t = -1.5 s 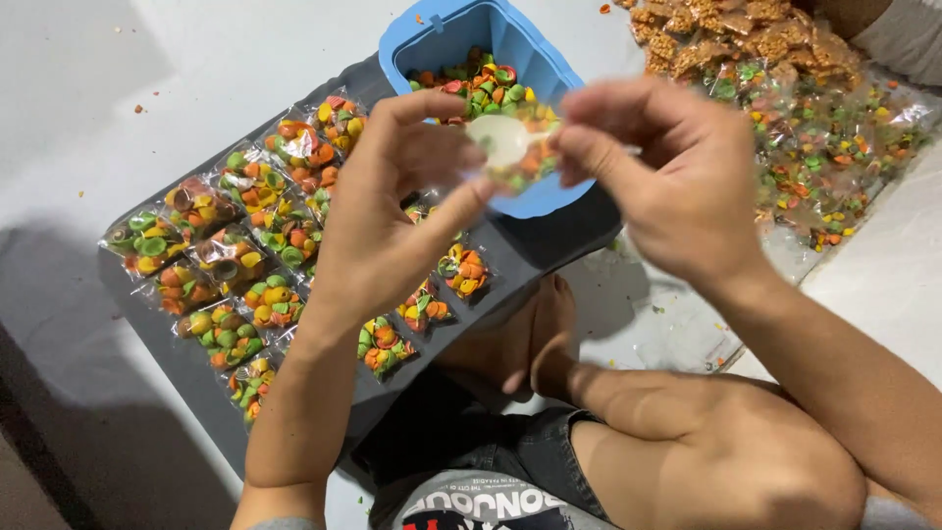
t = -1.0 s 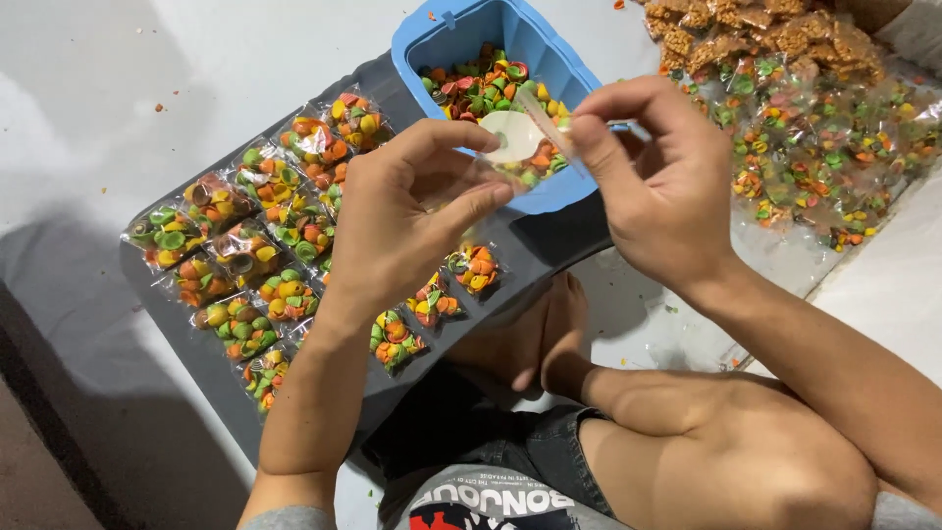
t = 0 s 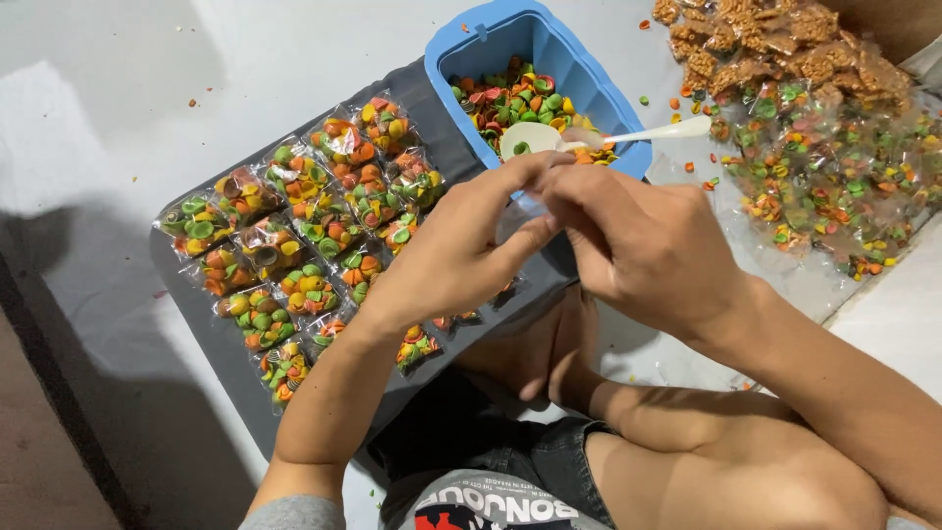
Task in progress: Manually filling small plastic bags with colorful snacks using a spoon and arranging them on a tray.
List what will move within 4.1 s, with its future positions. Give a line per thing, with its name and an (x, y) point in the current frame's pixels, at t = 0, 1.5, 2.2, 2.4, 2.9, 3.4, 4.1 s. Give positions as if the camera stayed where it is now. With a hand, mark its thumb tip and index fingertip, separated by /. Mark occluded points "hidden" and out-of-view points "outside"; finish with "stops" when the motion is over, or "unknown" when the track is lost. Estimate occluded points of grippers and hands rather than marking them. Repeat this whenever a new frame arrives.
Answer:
white plastic spoon: (565, 144) (561, 134) (563, 67) (570, 89) (565, 71) (563, 95) (558, 118)
small clear plastic bag: (533, 199) (464, 121) (457, 111) (452, 110) (469, 117) (476, 122) (482, 126)
left hand: (546, 227)/(564, 159) (504, 173)/(477, 96) (488, 161)/(453, 84) (481, 158)/(448, 87) (493, 159)/(462, 89) (494, 167)/(464, 95) (494, 167)/(460, 94)
right hand: (567, 212)/(554, 186) (590, 134)/(613, 116) (594, 82)/(606, 77) (620, 99)/(607, 88) (602, 75)/(612, 71) (601, 96)/(595, 82) (596, 117)/(585, 105)

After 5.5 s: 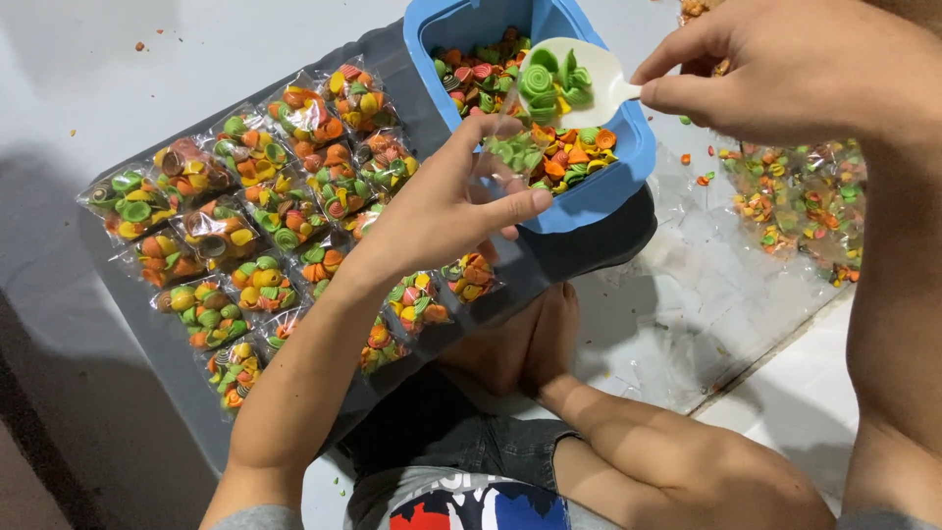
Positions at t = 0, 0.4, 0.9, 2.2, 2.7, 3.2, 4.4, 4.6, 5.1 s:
white plastic spoon: (609, 87) (601, 85) (596, 22) (627, 83) (593, 66) (606, 48) (602, 48) (568, 40) (566, 92)
small clear plastic bag: (512, 147) (511, 155) (467, 103) (475, 112) (506, 155) (467, 108) (490, 141) (492, 139) (453, 101)
left hand: (542, 201)/(522, 122) (543, 201)/(524, 124) (500, 156)/(486, 77) (505, 158)/(487, 82) (536, 202)/(519, 107) (508, 161)/(501, 96) (528, 187)/(512, 112) (528, 192)/(511, 110) (498, 149)/(489, 94)
right hand: (665, 88)/(665, 83) (656, 87)/(658, 80) (669, 23)/(674, 25) (678, 83)/(675, 86) (643, 69)/(677, 86) (663, 55)/(662, 54) (671, 48)/(670, 67) (638, 38)/(649, 51) (620, 110)/(619, 103)

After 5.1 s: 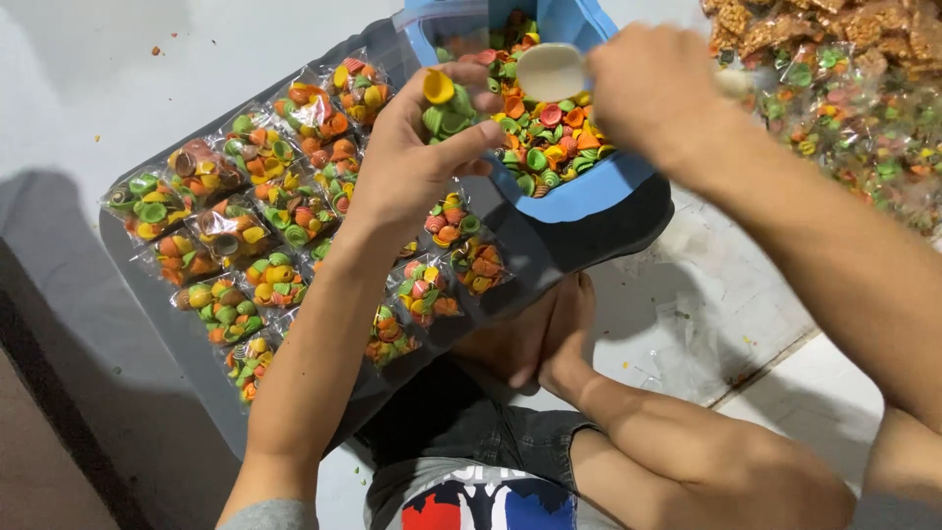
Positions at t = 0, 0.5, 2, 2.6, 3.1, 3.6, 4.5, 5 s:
white plastic spoon: (571, 72) (557, 115) outside (568, 100) (568, 109) (585, 85) (595, 27) (570, 57)
small clear plastic bag: (449, 85) (459, 89) (446, 79) (455, 87) (464, 91) (469, 94) (501, 119) (484, 91)
left hand: (497, 132)/(486, 76) (500, 130)/(492, 82) (471, 88)/(466, 43) (489, 104)/(480, 68) (499, 117)/(489, 78) (502, 127)/(488, 85) (530, 180)/(521, 85) (515, 136)/(509, 69)
right hand: (628, 88)/(627, 81) (595, 109)/(588, 100) (634, 24)/(633, 31) (606, 102)/(604, 84) (606, 110)/(604, 91) (634, 84)/(627, 71) (663, 24)/(669, 12) outside

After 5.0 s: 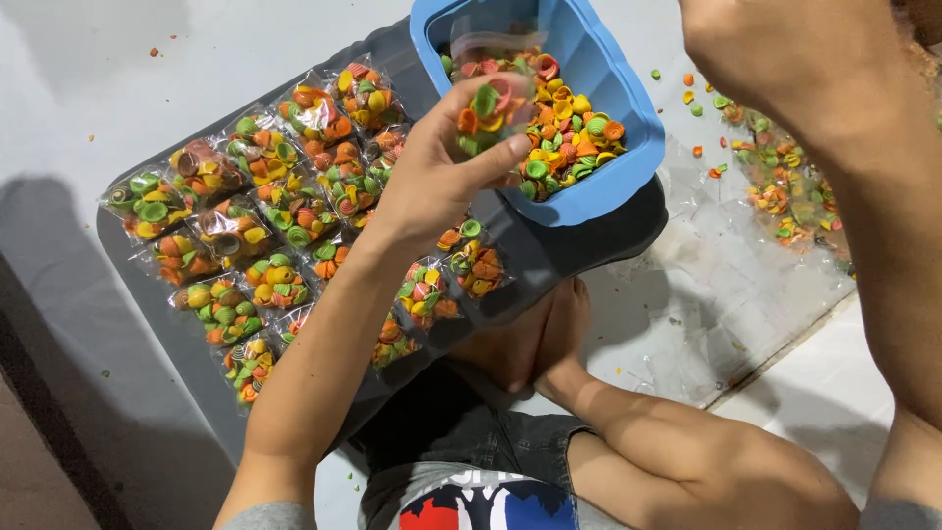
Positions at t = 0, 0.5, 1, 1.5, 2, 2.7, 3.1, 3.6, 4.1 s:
white plastic spoon: (576, 74) (552, 101) (547, 96) stops
small clear plastic bag: (492, 103) (490, 103) (512, 146) (519, 165) (530, 181) (532, 198) (534, 158) (525, 134) (287, 339)
left hand: (522, 148)/(517, 82) (525, 158)/(516, 80) (504, 116)/(547, 109) (514, 121)/(529, 101) (496, 146)/(514, 138) (531, 177)/(502, 98) (524, 172)/(527, 121) (533, 204)/(486, 98) (322, 303)/(290, 285)
right hand: (655, 10)/(652, 14) (575, 88)/(561, 74) (544, 128)/(531, 106) (539, 151)/(534, 123) (571, 145)/(557, 133) (565, 177)/(588, 201) (599, 159)/(595, 176) (582, 154)/(604, 140) (456, 349)/(441, 344)

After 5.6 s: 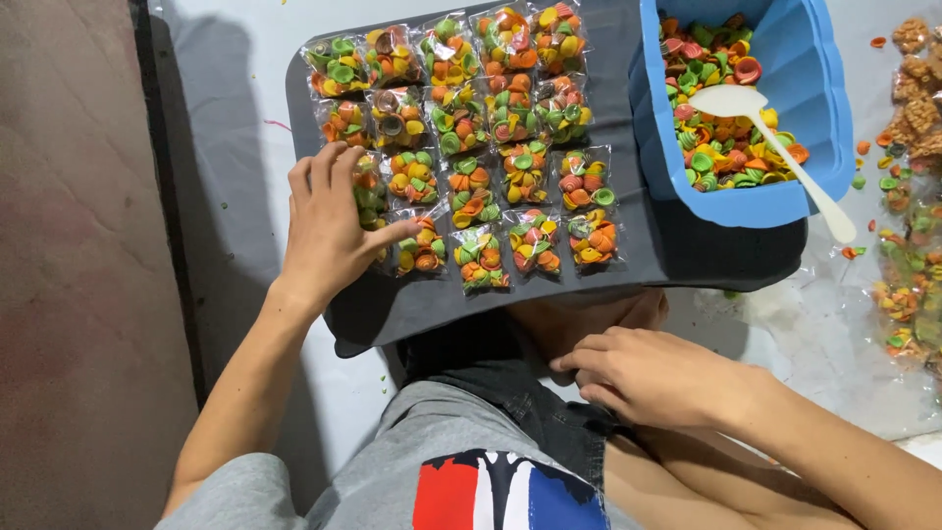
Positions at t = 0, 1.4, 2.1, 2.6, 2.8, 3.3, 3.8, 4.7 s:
small clear plastic bag: (365, 194) (346, 184) (348, 182) (360, 207) stops
left hand: (417, 226)/(357, 148) (350, 204)/(333, 168) (352, 170)/(331, 155) (358, 213)/(302, 150) (386, 295)/(357, 214) (380, 283)/(342, 236) (451, 281)/(426, 229) (685, 380)/(738, 384)
right hand: (590, 390)/(566, 369) (585, 388)/(574, 365) (583, 389)/(572, 365) (635, 368)/(646, 356) (643, 382)/(655, 372) (763, 429)/(747, 400) (757, 360)/(755, 352) outside

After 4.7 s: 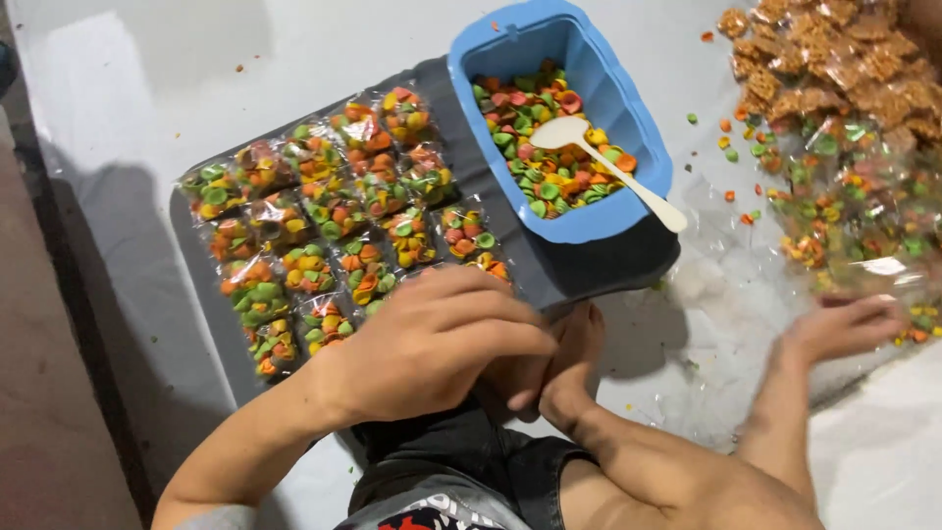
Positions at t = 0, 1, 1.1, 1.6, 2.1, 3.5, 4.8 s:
small clear plastic bag: (877, 280) (515, 254) (502, 262) (474, 288) (511, 288) (537, 298) (548, 284)
left hand: (512, 350)/(542, 340) (443, 270)/(427, 262) (431, 276)/(412, 261) (446, 297)/(450, 256) (428, 305)/(438, 253) (488, 314)/(527, 234) (490, 247)/(503, 193)
right hand: (892, 302)/(873, 298) (585, 279)/(580, 207) (597, 266)/(598, 194) (550, 275)/(540, 246) (547, 354)/(557, 274) (570, 340)/(526, 310) (539, 325)/(503, 316)

